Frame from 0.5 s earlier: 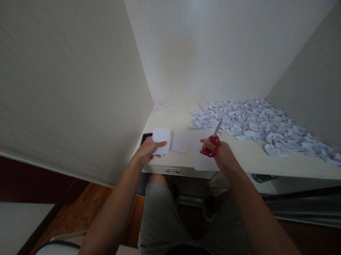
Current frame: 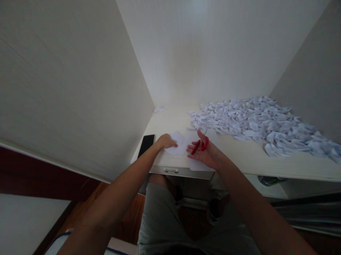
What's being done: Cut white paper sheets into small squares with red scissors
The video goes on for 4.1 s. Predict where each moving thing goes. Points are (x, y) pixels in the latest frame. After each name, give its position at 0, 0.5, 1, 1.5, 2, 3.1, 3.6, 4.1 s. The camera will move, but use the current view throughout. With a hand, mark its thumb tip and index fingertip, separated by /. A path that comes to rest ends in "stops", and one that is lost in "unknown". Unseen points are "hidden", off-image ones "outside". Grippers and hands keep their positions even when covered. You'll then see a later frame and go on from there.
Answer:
red scissors: (200, 145) (194, 142) (192, 143) (184, 137) (181, 138) (271, 201) (241, 175) hidden
small white paper squares: (176, 139) (177, 139) (179, 138) (164, 137) (165, 140) (158, 123) stops
large white paper sheet: (204, 150) (204, 150) (204, 150) (204, 150) (204, 150) (204, 150) (204, 150) (214, 157)
right hand: (197, 129)/(194, 143) (190, 128)/(186, 142) (184, 133)/(184, 143) (173, 137)/(181, 137) (172, 138)/(179, 138) (254, 186)/(256, 193) (224, 166)/(230, 171) unknown

